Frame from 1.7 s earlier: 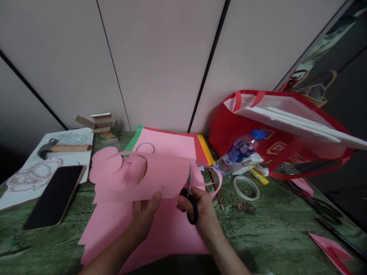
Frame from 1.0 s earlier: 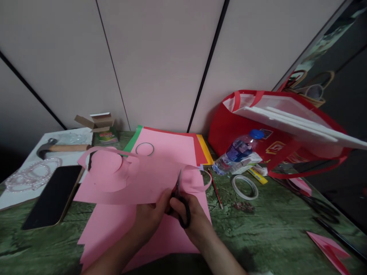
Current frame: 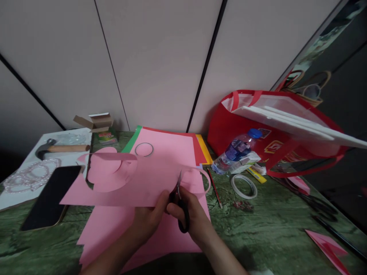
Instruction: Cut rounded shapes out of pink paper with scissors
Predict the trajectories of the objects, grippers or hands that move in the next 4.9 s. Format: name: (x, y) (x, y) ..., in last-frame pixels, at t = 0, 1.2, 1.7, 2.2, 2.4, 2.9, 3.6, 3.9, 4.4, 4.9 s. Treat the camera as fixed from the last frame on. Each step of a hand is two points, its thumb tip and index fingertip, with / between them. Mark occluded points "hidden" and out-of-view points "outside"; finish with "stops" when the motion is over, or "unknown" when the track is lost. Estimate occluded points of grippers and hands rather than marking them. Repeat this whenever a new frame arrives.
pink paper sheet with cutouts: (144, 181) (145, 193) (146, 193) (147, 190) (148, 189) (149, 187) stops
left hand: (166, 191)/(170, 192) (166, 198)/(165, 199) (167, 199)/(167, 200) (167, 197)/(165, 197) (167, 196)/(166, 196) (167, 195)/(171, 193) (166, 193)/(169, 199) (165, 194)/(169, 199) (164, 192)/(166, 200) unknown
right hand: (165, 208)/(166, 196) (167, 208)/(165, 193) (165, 212)/(166, 193) (166, 210)/(170, 200) (166, 209)/(174, 203) (166, 207)/(171, 201) (168, 205)/(172, 203) (169, 204)/(172, 204) (169, 204)/(174, 208) (159, 212)/(168, 215)

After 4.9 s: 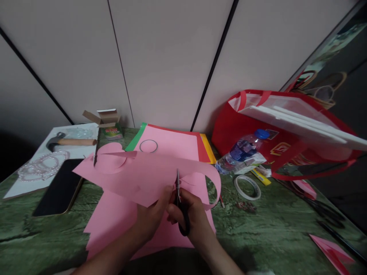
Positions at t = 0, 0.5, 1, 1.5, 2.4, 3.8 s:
right hand: (164, 205)/(172, 209) (165, 209)/(169, 197) (166, 210)/(170, 197) (165, 210)/(173, 203) (165, 207)/(172, 202) (160, 216)/(169, 205)

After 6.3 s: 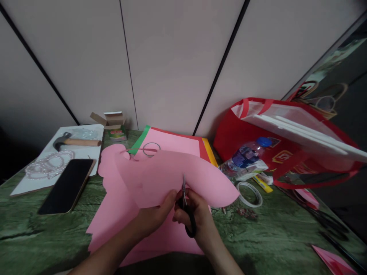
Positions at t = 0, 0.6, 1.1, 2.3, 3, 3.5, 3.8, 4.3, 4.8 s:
pink paper sheet with cutouts: (171, 176) (172, 173) (171, 175) (173, 173) (173, 171) (170, 170) (177, 170) (177, 169) (178, 167)
left hand: (169, 193)/(171, 200) (172, 190)/(174, 201) (173, 191)/(175, 193) (175, 192)/(176, 200) (175, 190)/(179, 207) (173, 189)/(172, 205) (176, 191)/(177, 192) (177, 192)/(176, 192) (176, 191)/(176, 195)
right hand: (170, 214)/(178, 202) (170, 213)/(176, 205) (168, 217)/(173, 202) (169, 213)/(175, 205) (173, 212)/(176, 205) (164, 217)/(171, 210) (169, 219)/(177, 204) (169, 217)/(178, 208) (169, 213)/(178, 210)

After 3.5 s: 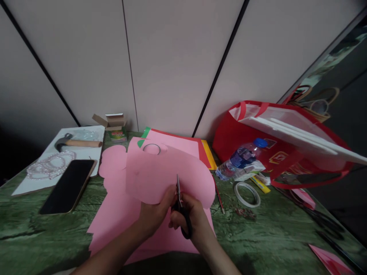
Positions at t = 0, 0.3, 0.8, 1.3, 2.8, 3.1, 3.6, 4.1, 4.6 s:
pink paper sheet with cutouts: (170, 170) (177, 170) (177, 168) (178, 167) (183, 164) (180, 165) (194, 167) stops
left hand: (174, 188)/(173, 204) (176, 190)/(177, 191) (177, 190)/(177, 191) (176, 190)/(177, 194) (174, 186)/(174, 195) (174, 185)/(175, 195) (175, 189)/(175, 184) (176, 190)/(176, 185) (176, 189)/(176, 189)
right hand: (165, 215)/(171, 208) (170, 216)/(177, 202) (170, 214)/(178, 206) (169, 210)/(178, 208) (170, 206)/(176, 205) (166, 210)/(171, 203) (170, 214)/(178, 205) (170, 213)/(178, 207) (171, 210)/(176, 204)

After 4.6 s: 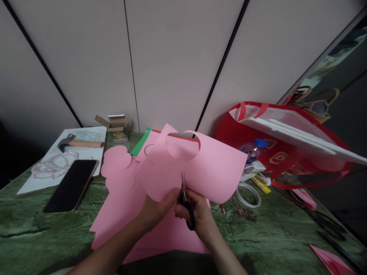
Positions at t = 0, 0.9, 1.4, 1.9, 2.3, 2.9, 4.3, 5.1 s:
black-handled scissors: (185, 200) (185, 200) (184, 202) (190, 208) (194, 201) (185, 203) (187, 197) (181, 191)
pink paper sheet with cutouts: (195, 167) (203, 168) (200, 169) (206, 169) (185, 161) (189, 160) (185, 161) (173, 199)
left hand: (176, 189)/(176, 188) (174, 188)/(176, 199) (175, 186)/(175, 193) (175, 188)/(177, 189) (169, 186)/(170, 194) (175, 188)/(176, 192) (180, 192)/(182, 197) (167, 177)/(167, 181)
right hand: (171, 209)/(176, 203) (171, 207)/(177, 205) (171, 208)/(175, 204) (180, 223)/(180, 206) (189, 211)/(184, 183) (179, 211)/(176, 204) (179, 200)/(180, 201) (175, 194)/(175, 191)

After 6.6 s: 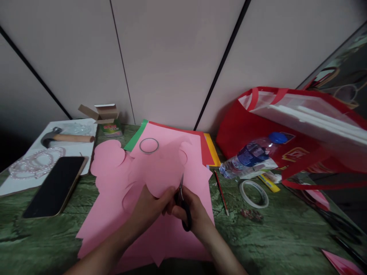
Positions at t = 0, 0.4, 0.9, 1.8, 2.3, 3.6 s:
right hand: (175, 210)/(176, 201) (173, 210)/(176, 203) (169, 209)/(176, 202) (169, 206)/(174, 205) (170, 205)/(174, 205) (168, 208)/(174, 201)

